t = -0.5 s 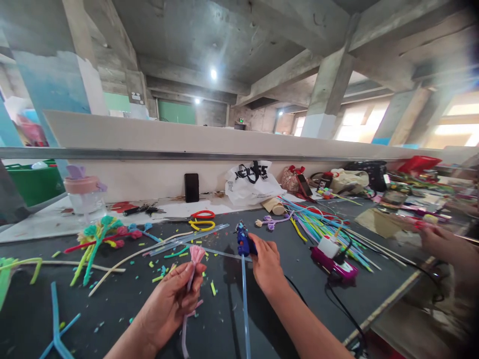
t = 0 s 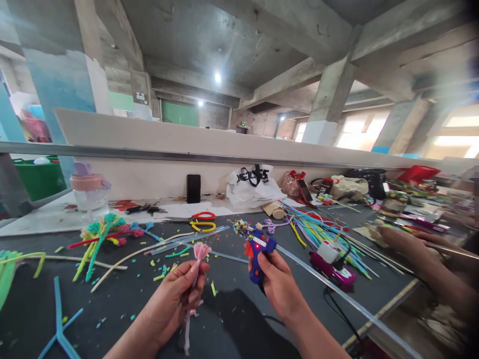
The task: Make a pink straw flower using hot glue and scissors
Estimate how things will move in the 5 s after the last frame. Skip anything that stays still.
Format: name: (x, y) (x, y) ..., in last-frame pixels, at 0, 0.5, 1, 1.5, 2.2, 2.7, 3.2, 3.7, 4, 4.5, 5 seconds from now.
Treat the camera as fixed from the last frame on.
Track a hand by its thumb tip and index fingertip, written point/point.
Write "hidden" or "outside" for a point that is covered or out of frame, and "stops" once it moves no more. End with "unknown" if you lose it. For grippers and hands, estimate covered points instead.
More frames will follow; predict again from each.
pink straw flower with stem: (200, 256) (193, 251) (190, 250) (184, 247) (194, 253) (195, 251) (196, 253) (196, 253) (194, 253) (189, 251) (193, 255)
blue hot glue gun: (259, 249) (243, 271) (240, 273) (238, 273) (251, 253) (232, 275) (231, 275) (231, 273) (236, 272) (243, 257) (243, 262)
left hand: (200, 265)/(206, 268) (194, 260)/(200, 261) (194, 258)/(197, 260) (192, 258)/(189, 262) (194, 259)/(201, 270) (198, 260)/(199, 267) (199, 261)/(199, 271) (200, 261)/(200, 275) (198, 260)/(201, 269) (194, 260)/(198, 265) (204, 275)/(200, 269)
right hand: (259, 253)/(253, 246) (246, 282)/(231, 277) (240, 288)/(224, 278) (239, 287)/(224, 281) (252, 266)/(250, 240) (237, 295)/(231, 260) (234, 294)/(229, 261) (232, 292)/(229, 258) (236, 289)/(233, 257) (253, 269)/(248, 238) (256, 280)/(250, 245)

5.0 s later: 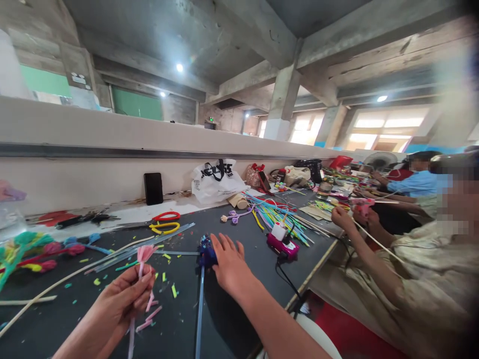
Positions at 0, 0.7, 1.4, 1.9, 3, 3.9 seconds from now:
pink straw flower with stem: (144, 258) (153, 261) (104, 243) (115, 248) (176, 294) (181, 293)
red and yellow handled scissors: (155, 223) (155, 223) (153, 220) (161, 210) (209, 277) (202, 282)
left hand: (157, 277)/(155, 272) (160, 272)/(161, 281) (109, 251)/(125, 253) (115, 259)/(132, 262) (160, 303)/(168, 296) (172, 312)/(181, 288)
right hand: (218, 268)/(212, 236) outside (160, 223)/(162, 218) (163, 217)/(162, 212) (185, 308)/(197, 261) (179, 303)/(192, 263)

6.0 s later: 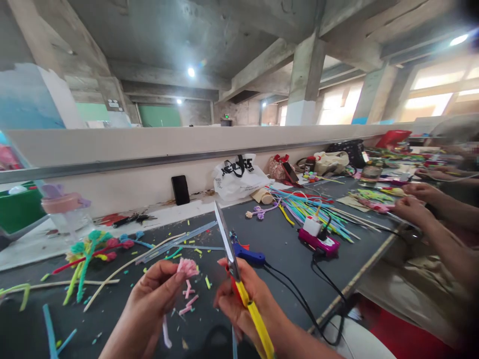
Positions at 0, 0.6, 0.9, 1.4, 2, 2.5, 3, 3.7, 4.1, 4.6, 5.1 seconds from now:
pink straw flower with stem: (186, 269) (165, 260) (170, 262) (177, 270) (179, 272) (171, 274) (179, 275) stops
red and yellow handled scissors: (237, 276) (260, 270) (228, 277) (223, 282) (221, 284) (225, 279) (222, 283) (221, 283) (230, 277) (221, 281) (221, 284)
left hand: (187, 270)/(183, 273) (167, 261)/(167, 257) (173, 267)/(172, 261) (177, 279)/(168, 276) (183, 280)/(173, 285) (175, 278)/(162, 277) (187, 279)/(176, 283) (187, 280)/(178, 281) (179, 273)/(172, 273) (179, 278)/(177, 271) (182, 279)/(177, 274)
right hand: (220, 300)/(219, 268) (238, 286)/(233, 250) (230, 304)/(220, 263) (224, 313)/(214, 269) (223, 318)/(212, 276) (228, 312)/(217, 270) (223, 310)/(215, 269) (222, 307)/(217, 273) (225, 299)/(220, 267) (220, 313)/(214, 272) (218, 316)/(214, 277)

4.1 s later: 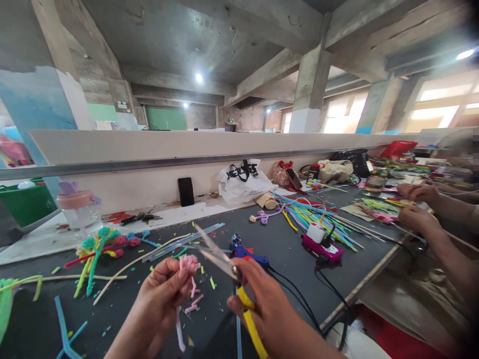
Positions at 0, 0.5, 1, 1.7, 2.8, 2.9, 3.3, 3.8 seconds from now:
pink straw flower with stem: (188, 267) (189, 268) (190, 270) (193, 266) (184, 262) (186, 263) (182, 258) (179, 260)
red and yellow handled scissors: (237, 277) (228, 281) (228, 284) (232, 279) (243, 262) (243, 262) (223, 245) (232, 275)
left hand: (191, 270)/(183, 271) (190, 275)/(188, 269) (194, 276)/(188, 271) (197, 277)/(186, 268) (185, 263)/(191, 259) (186, 262)/(192, 258) (181, 259)/(189, 253) (188, 262)/(192, 256)
right hand: (232, 298)/(227, 267) (227, 312)/(221, 272) (226, 314)/(222, 276) (230, 304)/(225, 266) (238, 273)/(229, 260) (237, 268)/(230, 255) (213, 263)/(213, 234) (226, 291)/(223, 262)

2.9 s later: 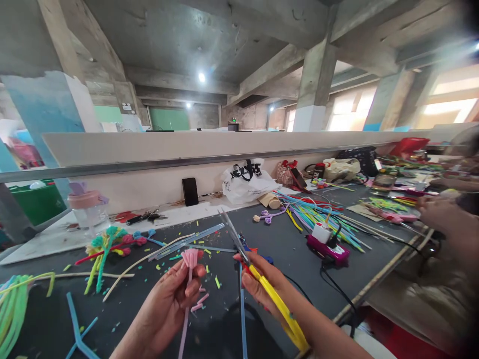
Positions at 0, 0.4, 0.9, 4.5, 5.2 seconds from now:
pink straw flower with stem: (191, 262) (187, 258) (184, 260) (198, 272) (184, 257)
red and yellow handled scissors: (248, 262) (228, 245) (237, 276) (236, 283) (238, 215)
left hand: (190, 262)/(197, 258) (186, 259)/(194, 253) (193, 262)/(196, 256) (199, 269)/(206, 267) (182, 260)/(194, 251)
right hand: (242, 269)/(234, 255) (218, 263)/(217, 234) (231, 290)/(227, 262) (249, 308)/(229, 279) (236, 218)/(236, 215)

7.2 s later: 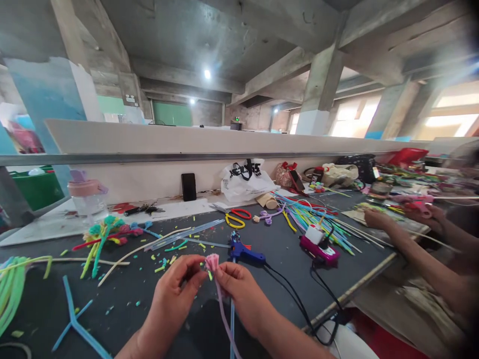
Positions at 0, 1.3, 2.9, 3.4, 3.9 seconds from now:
pink straw flower with stem: (213, 265) (216, 267) (197, 257) (192, 251) hidden
blue hot glue gun: (242, 250) (242, 250) (249, 262) (233, 277) (234, 275)
left hand: (206, 272)/(205, 263) (216, 275)/(222, 275) (198, 254)/(207, 260) (191, 254)/(194, 250) unknown
right hand: (216, 268)/(216, 282) (220, 271)/(215, 279) (237, 273)/(226, 269) (225, 290)/(225, 292) (225, 287)/(224, 288)

